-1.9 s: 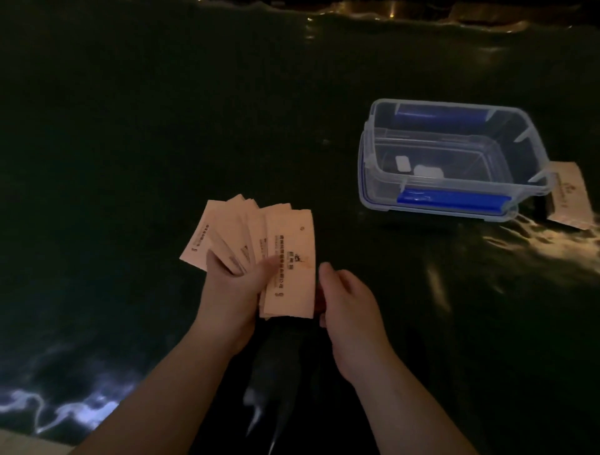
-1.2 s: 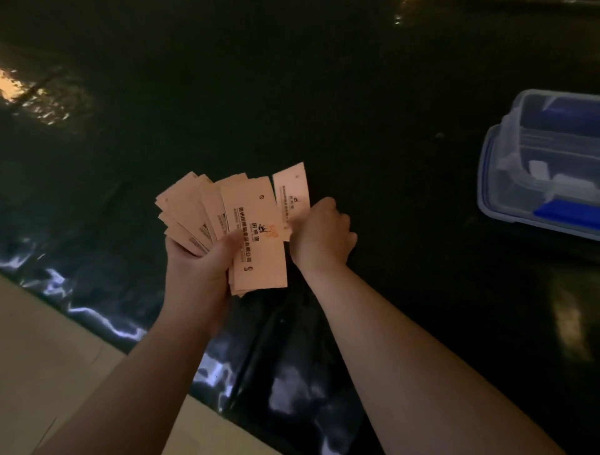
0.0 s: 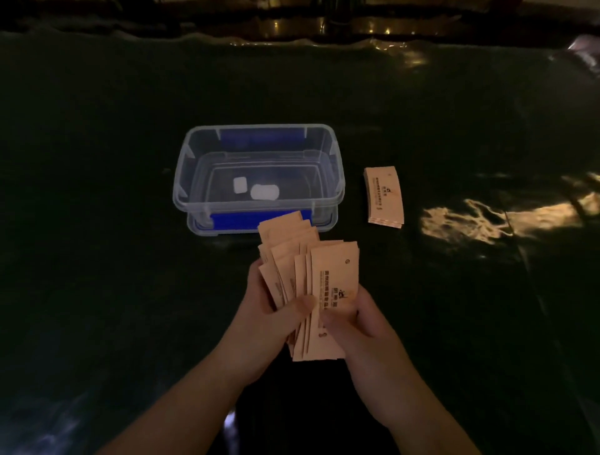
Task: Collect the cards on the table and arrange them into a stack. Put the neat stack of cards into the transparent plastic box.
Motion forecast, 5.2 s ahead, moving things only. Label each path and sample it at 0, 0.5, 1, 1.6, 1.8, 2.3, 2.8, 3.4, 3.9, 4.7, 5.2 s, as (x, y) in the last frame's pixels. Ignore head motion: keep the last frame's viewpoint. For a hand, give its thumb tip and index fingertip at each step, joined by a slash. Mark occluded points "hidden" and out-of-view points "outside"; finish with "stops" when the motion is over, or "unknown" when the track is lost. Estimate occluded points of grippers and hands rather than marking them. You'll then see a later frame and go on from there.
bunch of tan printed cards: (300, 281) (286, 293) (267, 293) (283, 302) (291, 297) (309, 315) (313, 310) (314, 342) (305, 316) (300, 335) (302, 343)
small stack of tan printed cards: (384, 196) (384, 196) (384, 193) (400, 268) (357, 317) (327, 320) hidden hidden hidden hidden hidden
left hand: (313, 304)/(286, 254) (307, 314)/(273, 263) (276, 310)/(254, 262) (291, 314)/(272, 272) (313, 320)/(290, 274) (332, 351)/(302, 280) (344, 343)/(313, 283) (259, 362)/(248, 252) (297, 369)/(265, 263) (286, 383)/(269, 281) (280, 400)/(258, 281)
right hand: (319, 311)/(327, 277) (315, 290)/(322, 260) (370, 196)/(402, 201) (396, 269)/(400, 246) (353, 320)/(354, 300) (327, 327)/(336, 284) (324, 370)/(343, 287) (329, 401)/(352, 300) (298, 361)/(336, 276) (302, 386)/(353, 283) (306, 397)/(337, 289)

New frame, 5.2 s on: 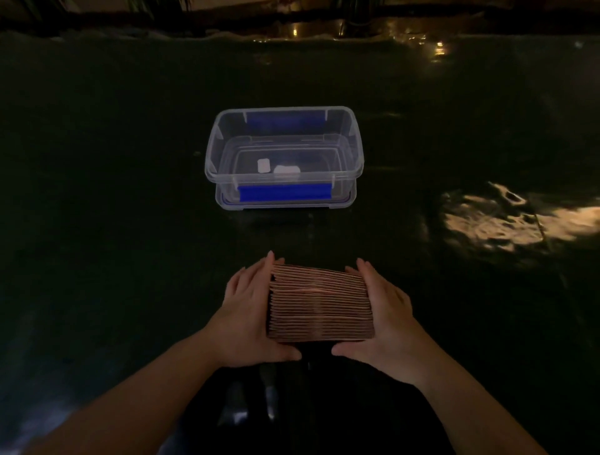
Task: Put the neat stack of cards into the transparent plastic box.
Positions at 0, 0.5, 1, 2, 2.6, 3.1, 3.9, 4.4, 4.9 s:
bunch of tan printed cards: (321, 304) (322, 303) (320, 309) (309, 315) (297, 251) (250, 202) (252, 125) (250, 152) (249, 150)
left hand: (300, 355)/(280, 249) (305, 347)/(299, 271) (298, 340)/(299, 295) (298, 358)/(283, 271) (276, 264)/(278, 203) (240, 182)/(239, 170) (245, 111)/(247, 113) (240, 142)/(238, 140) (232, 116)/(229, 130)
right hand: (325, 354)/(355, 252) (322, 347)/(348, 260) (323, 343)/(323, 296) (311, 355)/(339, 271) (286, 299)/(314, 242) (259, 243)/(271, 227) (241, 112)/(248, 114) (241, 142)/(244, 151) (246, 140)/(244, 148)

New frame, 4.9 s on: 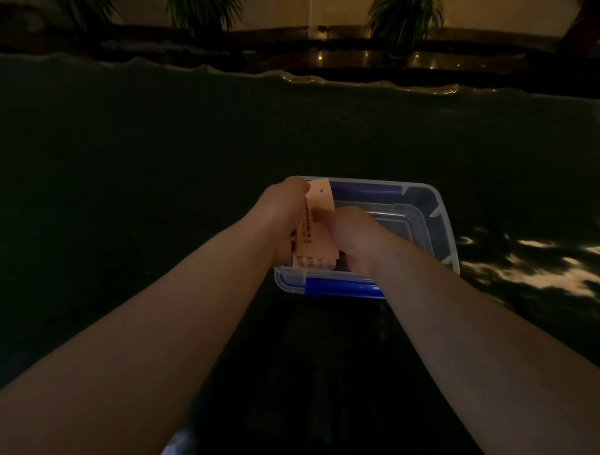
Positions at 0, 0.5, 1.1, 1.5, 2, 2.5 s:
left hand: (307, 191)/(294, 197) (315, 173)/(294, 180) (291, 224)/(286, 215) (290, 235)/(293, 221) (302, 244)/(278, 211) (295, 239)/(276, 209)
right hand: (313, 211)/(309, 219) (320, 194)/(315, 201) (355, 223)/(362, 229) (340, 227)/(340, 233) (336, 241)/(333, 228) (336, 222)/(333, 222)

